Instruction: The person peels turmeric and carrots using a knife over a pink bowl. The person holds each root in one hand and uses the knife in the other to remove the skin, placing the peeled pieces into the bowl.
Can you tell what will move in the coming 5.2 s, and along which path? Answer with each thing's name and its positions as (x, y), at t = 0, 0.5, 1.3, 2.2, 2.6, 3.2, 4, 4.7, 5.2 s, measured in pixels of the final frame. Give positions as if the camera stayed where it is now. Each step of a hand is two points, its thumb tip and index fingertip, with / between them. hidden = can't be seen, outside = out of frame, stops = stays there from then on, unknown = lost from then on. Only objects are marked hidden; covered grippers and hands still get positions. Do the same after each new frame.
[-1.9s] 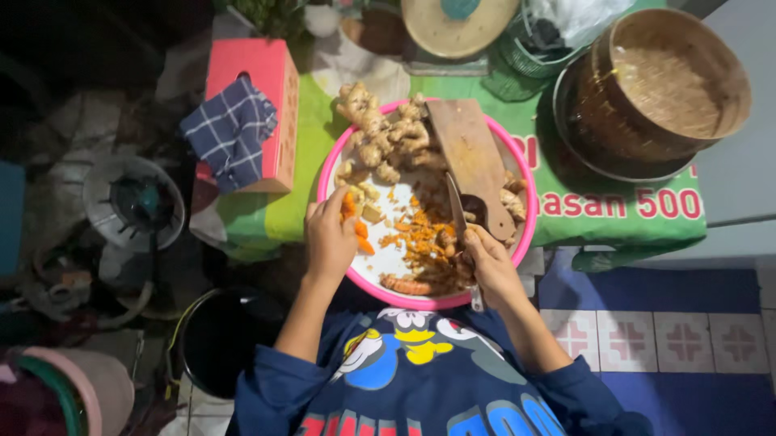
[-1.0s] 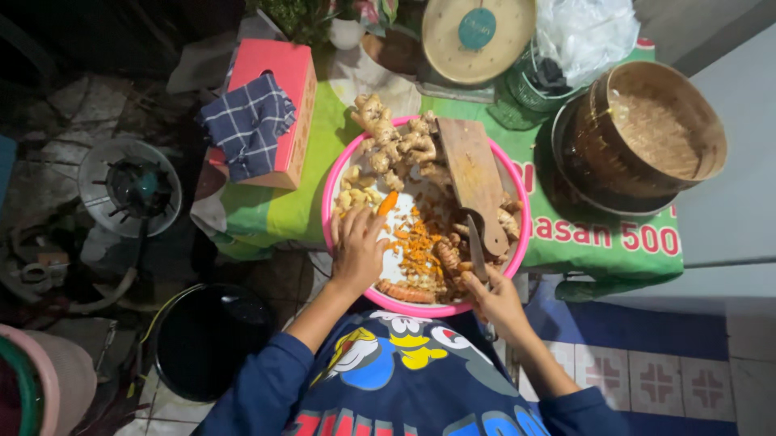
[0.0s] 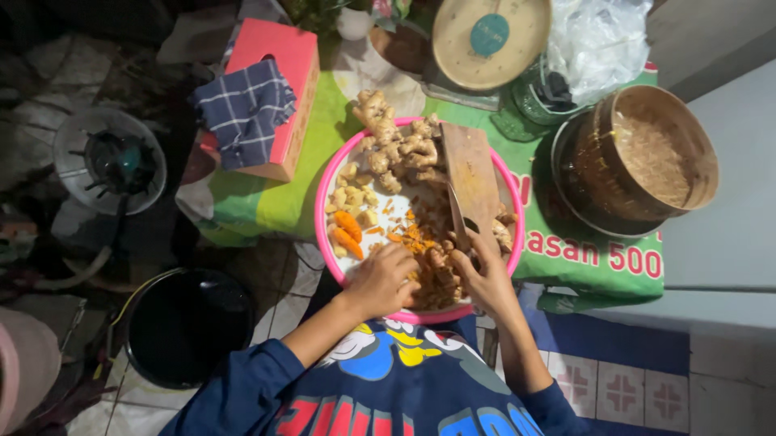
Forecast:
small kitchen knife: (462, 236) (489, 246) (479, 253) (428, 281) (453, 243) (508, 212) (466, 224) (435, 232) (417, 261)
peeled orange turmeric piece: (348, 224) (348, 224) (348, 224) (363, 200) (364, 199) (355, 207) stops
long orange turmeric root: (404, 293) (404, 293) (404, 293) (404, 293) (428, 251) (428, 204) (390, 229) (400, 241) (332, 204)
left hand: (417, 286)/(414, 271) (427, 263)/(441, 246) (400, 251)/(405, 239) (355, 215)/(359, 193) (388, 223)/(383, 201) (427, 208)/(436, 206) (399, 223)/(395, 215) (393, 232)/(399, 221) (319, 197)/(322, 178)
right hand: (457, 257)/(458, 238) (479, 262)/(476, 247) (468, 269)/(466, 265) (423, 303)/(434, 287) (444, 269)/(438, 256) (515, 228)/(494, 230) (429, 262)/(433, 240) (430, 245)/(434, 227) (409, 268)/(411, 254)

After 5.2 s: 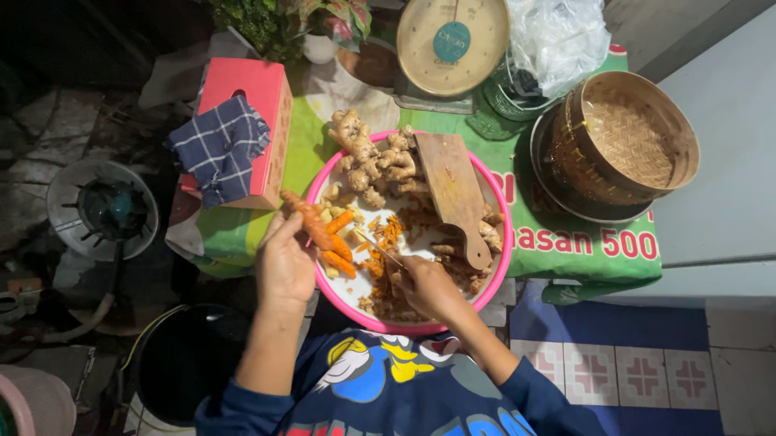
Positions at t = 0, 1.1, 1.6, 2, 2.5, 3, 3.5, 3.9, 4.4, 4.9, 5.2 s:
small kitchen knife: (403, 266) (410, 274) (409, 276) (409, 269) (414, 259) (464, 220) (509, 212) (513, 208) (517, 204) (458, 182) (421, 168)
wooden cutting board: (452, 190) (452, 190) (452, 190) (452, 190) (452, 190) (455, 178) (479, 173) (486, 167) (498, 176) (512, 175) (512, 175)
long orange turmeric root: (309, 220) (396, 232) (396, 235) (395, 235) (394, 236) (377, 236) (379, 236) (379, 235) (378, 237) stops
left hand: (296, 216)/(297, 196) (384, 237)/(383, 204) (388, 238)/(387, 208) (389, 244)/(384, 210) (388, 245)/(383, 208) (374, 241)/(360, 207) (377, 241)/(366, 210) (377, 240)/(366, 210) (375, 241)/(361, 209) stops
right hand: (396, 274)/(397, 260) (420, 294)/(418, 255) (418, 294)/(414, 257) (416, 287)/(414, 260) (426, 283)/(416, 258) (451, 244)/(472, 213) (493, 228)/(489, 210) (489, 234)/(497, 211) (506, 220)/(522, 195) (428, 193)/(444, 141) (416, 198)/(420, 151)

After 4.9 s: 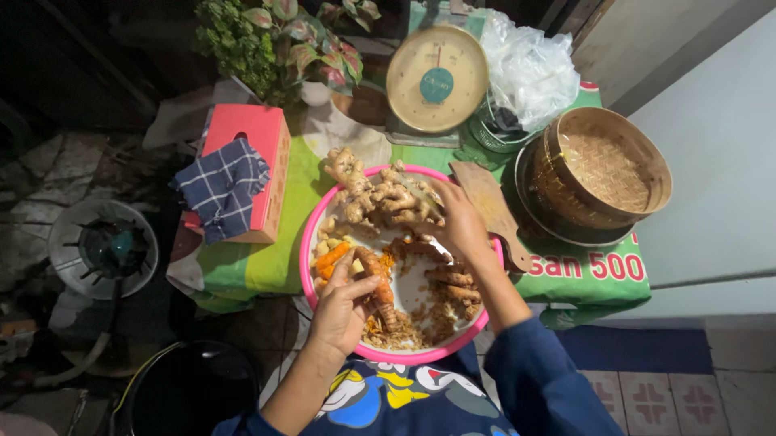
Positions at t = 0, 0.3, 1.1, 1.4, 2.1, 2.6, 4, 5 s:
small kitchen knife: (448, 217) (412, 204) (360, 196) (396, 203) (415, 234) (415, 276) (393, 308) (409, 309)
long orange turmeric root: (375, 276) (371, 275) (364, 278) (366, 276) (365, 273) (385, 263) (382, 274) (399, 284)
large knobby ginger cluster: (348, 177) (348, 177) (356, 178) (357, 195) (395, 206) stops
branched ginger cluster: (404, 199) (401, 196) (444, 219) stops
left hand: (371, 279)/(359, 247) (367, 279)/(354, 246) (364, 282)/(352, 250) (363, 281)/(351, 248) (364, 277)/(353, 246) (373, 276)/(373, 237) (371, 288)/(375, 249) (390, 303)/(396, 255)
right hand: (420, 227)/(433, 179) (409, 233)/(411, 188) (354, 213)/(375, 176) (372, 214)/(384, 187) (402, 244)/(417, 217) (427, 303)/(422, 275) (404, 332)/(398, 300) (417, 323)/(412, 296)

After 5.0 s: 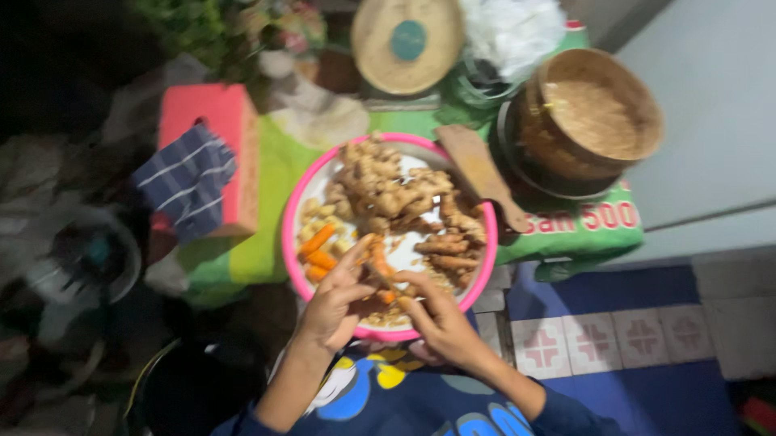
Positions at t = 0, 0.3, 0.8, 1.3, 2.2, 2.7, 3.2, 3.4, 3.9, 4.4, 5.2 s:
small kitchen knife: (394, 288) (387, 280) (392, 277) (424, 280) (409, 256) (448, 255) (404, 275) (407, 272) (405, 268) (397, 262) (395, 252)
long orange turmeric root: (381, 265) (377, 262) (381, 263) (372, 271) (375, 264) (396, 245) (391, 241) (392, 245) (391, 249) (386, 256) (389, 261)
left hand: (373, 286)/(374, 234) (368, 282)/(368, 233) (373, 280)/(370, 235) (365, 282)/(358, 233) (367, 272)/(366, 232) (386, 255)/(395, 210) (383, 268)/(382, 208) (384, 272)/(381, 215) (388, 268)/(384, 223) (379, 263)/(382, 228) (382, 268)/(386, 235)
right hand: (404, 301)/(396, 275) (402, 293)/(390, 264) (406, 292)/(395, 267) (428, 260)/(405, 268) (409, 283)/(405, 253) (431, 275)/(437, 238) (423, 301)/(413, 265) (420, 296)/(411, 261) (413, 287)/(406, 251) (408, 277)/(401, 237) (409, 274)/(401, 239)

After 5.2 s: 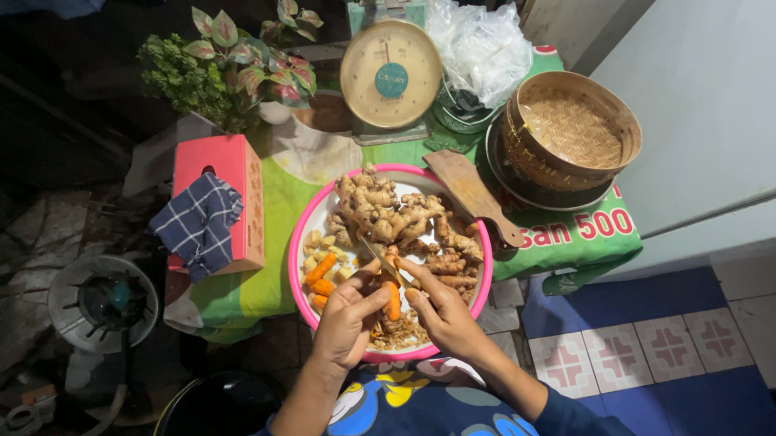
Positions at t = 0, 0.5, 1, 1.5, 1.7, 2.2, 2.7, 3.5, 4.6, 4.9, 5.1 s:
small kitchen knife: (395, 275) (396, 272) (400, 265) (412, 263) (414, 259) (408, 270) (405, 287) (389, 285) (396, 283) (398, 273) (397, 281)
long orange turmeric root: (390, 283) (389, 286) (394, 296) (399, 299) (357, 272) (344, 293) (363, 287) (359, 239) (366, 240) (374, 244) (368, 240)
left hand: (384, 290)/(386, 259) (381, 291)/(384, 263) (387, 295)/(393, 269) (389, 306)/(396, 270) (350, 286)/(349, 251) (343, 295)/(343, 272) (356, 288)/(361, 270) (353, 283)/(339, 212) (361, 277)/(353, 214) (374, 268)/(370, 216) (366, 268)/(359, 215)
right hand: (409, 295)/(401, 262) (408, 290)/(400, 256) (410, 281)/(404, 256) (421, 273)/(409, 258) (430, 278)/(421, 256) (407, 298)/(409, 276) (405, 311)/(403, 285) (397, 297)/(386, 260) (402, 298)/(390, 265) (409, 286)/(395, 264) (408, 295)/(391, 264)

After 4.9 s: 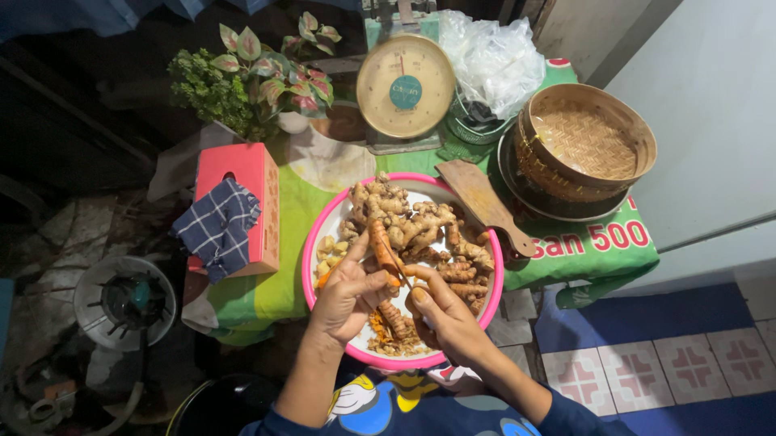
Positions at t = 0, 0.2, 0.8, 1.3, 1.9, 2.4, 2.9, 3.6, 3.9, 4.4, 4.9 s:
long orange turmeric root: (383, 252) (378, 249) (385, 258) (389, 268) (380, 268) (382, 272) (389, 280) (387, 281) (386, 284) (392, 292) (397, 301)
left hand: (383, 275)/(380, 225) (375, 275)/(369, 224) (384, 288)/(379, 232) (383, 291)/(388, 247) (374, 282)/(376, 244) (378, 288)/(379, 250) (382, 290)/(394, 260) (381, 290)/(392, 258) (383, 291)/(393, 265) (387, 296)/(399, 269) (392, 301)/(404, 284)
right hand: (417, 294)/(403, 273) (415, 303)/(399, 272) (408, 303)/(401, 277) (407, 300)/(400, 279) (423, 284)/(415, 295) (404, 308)/(395, 274) (407, 303)/(398, 269) (426, 282)/(417, 292) (410, 302)/(408, 278) (407, 295)/(401, 269) (411, 291)/(408, 268)

